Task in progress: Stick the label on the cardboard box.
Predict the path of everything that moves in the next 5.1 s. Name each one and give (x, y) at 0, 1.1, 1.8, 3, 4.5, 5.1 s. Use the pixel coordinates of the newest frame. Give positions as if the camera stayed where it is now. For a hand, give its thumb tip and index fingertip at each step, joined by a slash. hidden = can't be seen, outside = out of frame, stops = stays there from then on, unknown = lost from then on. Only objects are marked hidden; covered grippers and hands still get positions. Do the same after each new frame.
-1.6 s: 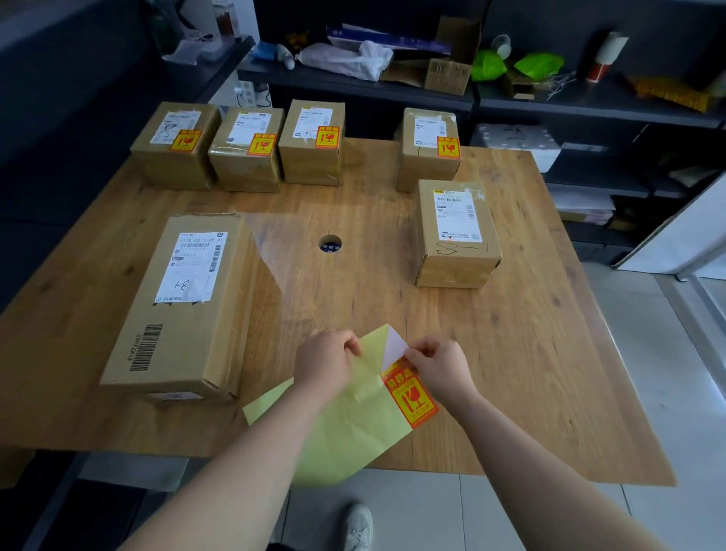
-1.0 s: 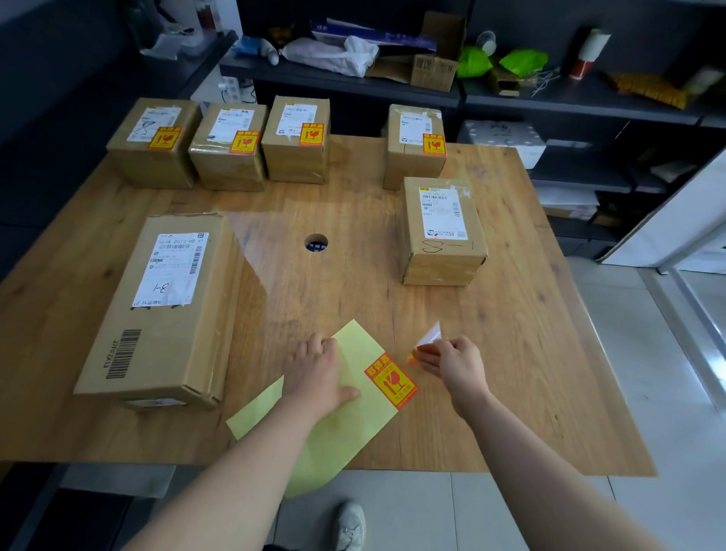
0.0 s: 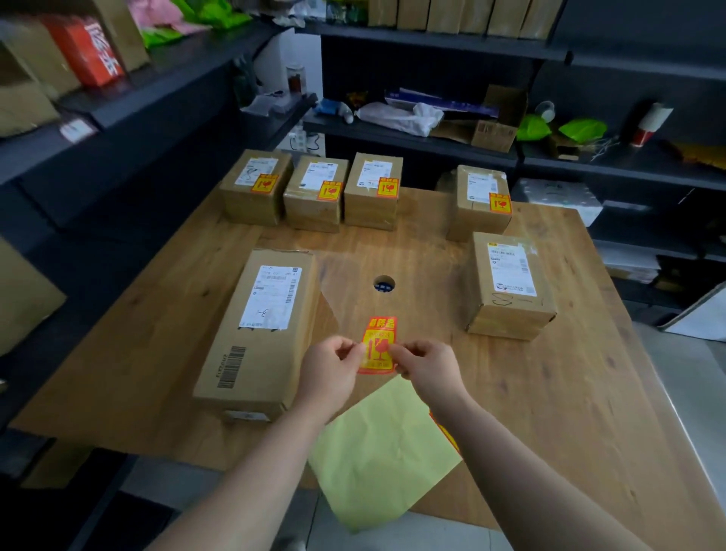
long cardboard box with barcode: (261, 333) (261, 333) (261, 333) (261, 333) (339, 294) (574, 167)
red and yellow fragile sticker: (379, 344) (334, 336) (336, 340) (339, 343) (582, 210) (582, 210)
left hand: (362, 343)/(361, 353) (265, 311)/(257, 320) (271, 316)/(260, 324) (264, 330)/(272, 299) (315, 303)/(301, 280) (566, 162)/(542, 147)
right hand: (390, 343)/(389, 356) (294, 320)/(291, 339) (294, 322)/(297, 340) (281, 331)/(291, 300) (356, 302)/(359, 292) (615, 158)/(607, 153)

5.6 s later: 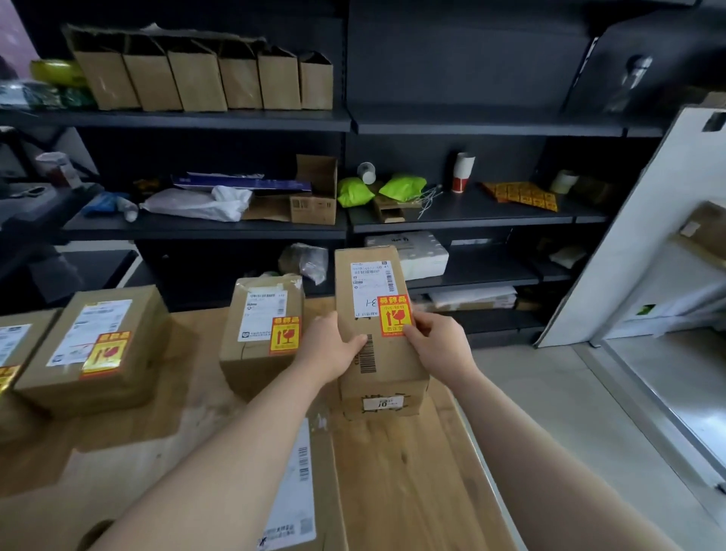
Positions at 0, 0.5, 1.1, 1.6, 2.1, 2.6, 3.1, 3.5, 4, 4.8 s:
long cardboard box with barcode: (378, 326) (372, 342) stops
small cardboard box marked S-1: (301, 489) (301, 489) (288, 485) outside outside outside stops
left hand: (368, 334)/(352, 315) (362, 352)/(348, 329) (262, 520)/(232, 476) outside outside outside outside outside outside outside
right hand: (403, 322)/(397, 317) (393, 341)/(391, 334) (320, 481)/(333, 458) outside outside outside outside outside outside outside

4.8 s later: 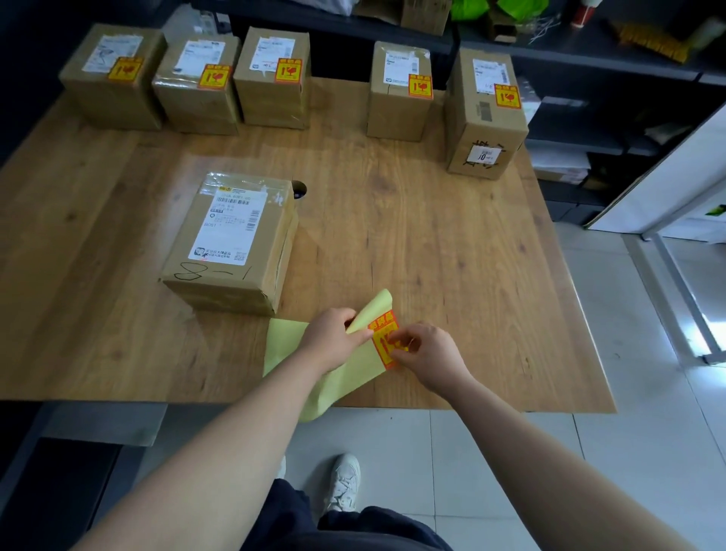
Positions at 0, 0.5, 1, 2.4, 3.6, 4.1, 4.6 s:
yellow backing sheet: (335, 361) (359, 352) (359, 359) (329, 327) stops
red and yellow fragile sticker: (387, 339) (386, 289) (380, 290) (434, 284) (199, 235) (196, 237) (188, 236)
left hand: (372, 330)/(361, 331) (363, 302)/(365, 311) (361, 297)/(364, 315) (430, 294)/(415, 295) (233, 248)/(221, 256) (237, 247)/(225, 256) (240, 250)/(228, 258)
right hand: (391, 351)/(387, 338) (375, 307)/(374, 297) (370, 303)/(372, 304) (440, 282)/(435, 292) (263, 260)/(263, 272) (268, 265)/(266, 280) (268, 269)/(262, 279)

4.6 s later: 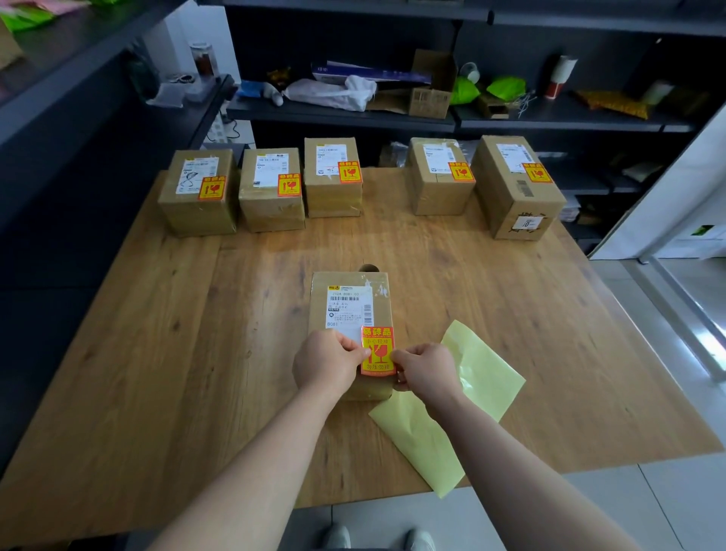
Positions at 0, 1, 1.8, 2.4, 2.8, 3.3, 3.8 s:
small cardboard box marked S-1: (351, 329) (351, 329) (351, 329) (351, 329) (358, 314) (405, 220) (399, 217)
left hand: (369, 345)/(357, 353) (367, 346)/(354, 333) (350, 358)/(333, 314) (352, 360)/(313, 314) (360, 339)/(310, 300) (407, 231)/(371, 206) (401, 229)/(373, 210)
right hand: (396, 358)/(396, 370) (389, 353)/(408, 345) (367, 370)/(360, 332) (390, 364)/(394, 324) (388, 324)/(393, 303) (432, 223)/(432, 213) (420, 220)/(421, 211)

